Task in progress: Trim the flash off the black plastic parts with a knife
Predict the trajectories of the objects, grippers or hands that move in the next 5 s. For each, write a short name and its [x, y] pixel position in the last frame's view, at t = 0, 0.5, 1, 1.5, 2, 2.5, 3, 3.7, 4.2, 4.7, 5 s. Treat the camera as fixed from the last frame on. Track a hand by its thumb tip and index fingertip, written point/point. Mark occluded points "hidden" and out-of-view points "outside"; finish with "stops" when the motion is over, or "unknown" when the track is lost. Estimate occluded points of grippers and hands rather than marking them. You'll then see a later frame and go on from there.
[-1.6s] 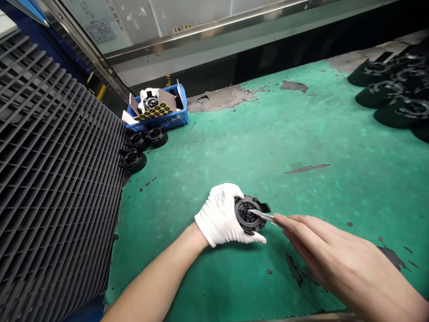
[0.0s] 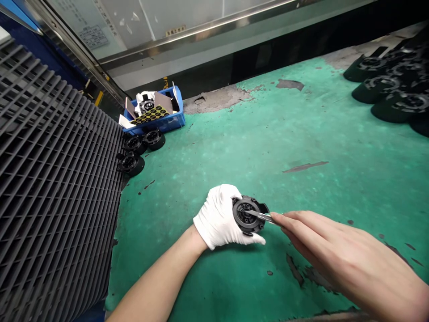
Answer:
metal trimming knife: [264, 216] [264, 216] [269, 215] [269, 224] [273, 223] [262, 232] [266, 236] [267, 228] stops
left hand: [271, 253]/[240, 215] [270, 249]/[240, 214] [268, 249]/[241, 213] [269, 248]/[240, 211] [266, 242]/[237, 211] [269, 237]/[245, 215] [269, 237]/[248, 213] [260, 232]/[246, 213] [261, 232]/[246, 214] [260, 233]/[246, 213] [261, 233]/[249, 211]
right hand: [312, 238]/[267, 217] [315, 231]/[269, 212] [304, 221]/[276, 214] [286, 233]/[278, 234] [283, 235]/[278, 228] [270, 227]/[251, 211] [272, 229]/[254, 209] [267, 223]/[254, 215] [267, 224]/[252, 215] [265, 222]/[253, 213] [268, 224]/[254, 214]

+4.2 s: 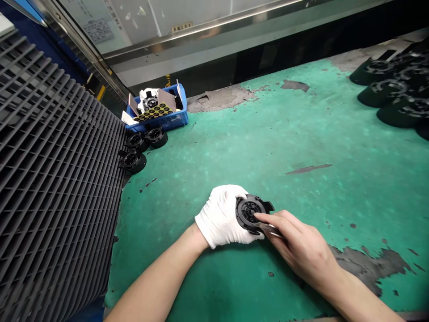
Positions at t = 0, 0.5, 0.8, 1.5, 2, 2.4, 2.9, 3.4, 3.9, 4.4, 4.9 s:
round black plastic part: [252, 213] [251, 214] [251, 213] [254, 219] [254, 218] [253, 219] [253, 218] [253, 218] [253, 218] [252, 221] [252, 222]
metal trimming knife: [270, 230] [269, 228] [270, 229] [272, 214] [271, 211] [270, 209] [277, 226] [271, 236] [271, 235] [278, 234] [268, 230]
left hand: [262, 234]/[248, 215] [262, 235]/[248, 215] [262, 235]/[251, 212] [245, 240]/[259, 193] [246, 238]/[259, 194] [246, 238]/[259, 195] [246, 237]/[257, 196] [246, 238]/[259, 197] [244, 238]/[259, 197] [265, 259]/[253, 210] [271, 266]/[254, 205]
right hand: [268, 226]/[254, 217] [267, 224]/[255, 214] [270, 226]/[257, 215] [290, 216]/[277, 215] [285, 213]/[278, 213] [284, 213]/[279, 213] [280, 228]/[265, 216] [287, 224]/[259, 218] [282, 227]/[256, 215] [284, 243]/[277, 235] [274, 241]/[270, 234]

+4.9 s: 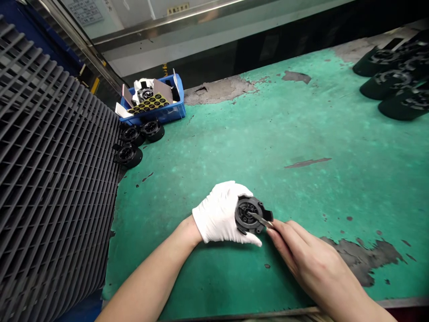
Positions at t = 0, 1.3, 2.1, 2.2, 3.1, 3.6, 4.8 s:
round black plastic part: [249, 215] [249, 214] [251, 214] [252, 213] [252, 214] [250, 215] [259, 220]
metal trimming knife: [265, 223] [264, 225] [280, 230] [264, 233] [266, 241] [266, 239] [279, 246]
left hand: [267, 257]/[252, 198] [266, 257]/[250, 198] [262, 259]/[236, 209] [261, 258]/[236, 211] [262, 251]/[240, 213] [264, 255]/[257, 205] [278, 261]/[246, 205]
right hand: [272, 233]/[267, 227] [273, 235]/[269, 231] [274, 234]/[266, 219] [270, 238]/[258, 221] [274, 229]/[256, 215] [273, 230]/[251, 215] [280, 227]/[265, 229]

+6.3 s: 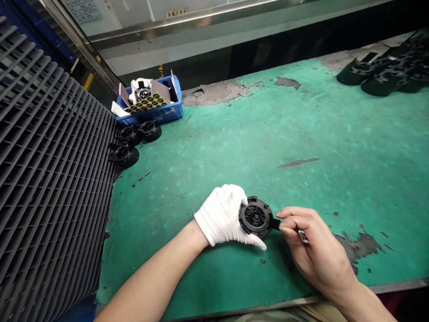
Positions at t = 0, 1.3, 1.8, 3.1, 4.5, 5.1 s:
round black plastic part: [255, 217] [258, 227] [258, 227] [258, 226] [256, 218] [253, 221]
metal trimming knife: [302, 236] [286, 240] [279, 246] [275, 233] [289, 215] [278, 216]
left hand: [270, 254]/[241, 205] [265, 268]/[249, 215] [264, 263]/[240, 222] [264, 266]/[243, 230] [256, 222]/[259, 193] [271, 266]/[262, 202]
right hand: [287, 225]/[287, 236] [292, 256]/[280, 233] [289, 266]/[272, 239] [307, 251]/[275, 236] [301, 224]/[289, 216] [295, 222]/[281, 216]

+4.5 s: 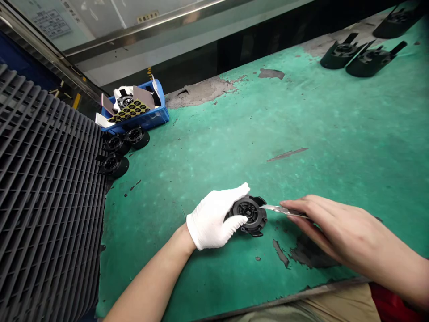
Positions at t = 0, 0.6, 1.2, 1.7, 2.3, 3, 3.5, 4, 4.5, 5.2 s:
metal trimming knife: [279, 209] [269, 211] [266, 207] [264, 207] [263, 207] [267, 211] [265, 209] stops
left hand: [247, 220]/[249, 189] [265, 262]/[254, 198] [264, 262]/[251, 197] [265, 261]/[253, 199] [264, 260]/[253, 200] [265, 258]/[254, 201] stops
right hand: [291, 217]/[279, 210] [285, 216]/[272, 210] [283, 210]/[269, 206] [278, 210]/[268, 205] [288, 207]/[267, 206] [284, 215]/[273, 210] [287, 212]/[269, 206] unknown

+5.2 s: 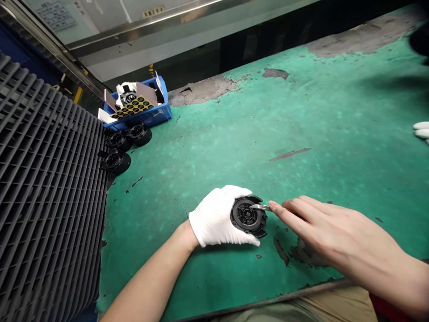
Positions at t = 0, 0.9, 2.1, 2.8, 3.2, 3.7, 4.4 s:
metal trimming knife: [265, 207] [265, 206] [272, 212] [265, 210] [265, 207] [265, 209] [277, 205]
left hand: [266, 255]/[256, 202] [267, 255]/[254, 205] [265, 253]/[249, 199] [260, 248]/[248, 189] [257, 247]/[245, 186] [257, 247]/[245, 186] [260, 247]/[250, 190]
right hand: [309, 213]/[273, 207] [294, 202]/[271, 203] [288, 217]/[282, 220] [289, 209]/[275, 214] [287, 202]/[273, 208] [287, 209]/[274, 213] [283, 210]/[279, 209]

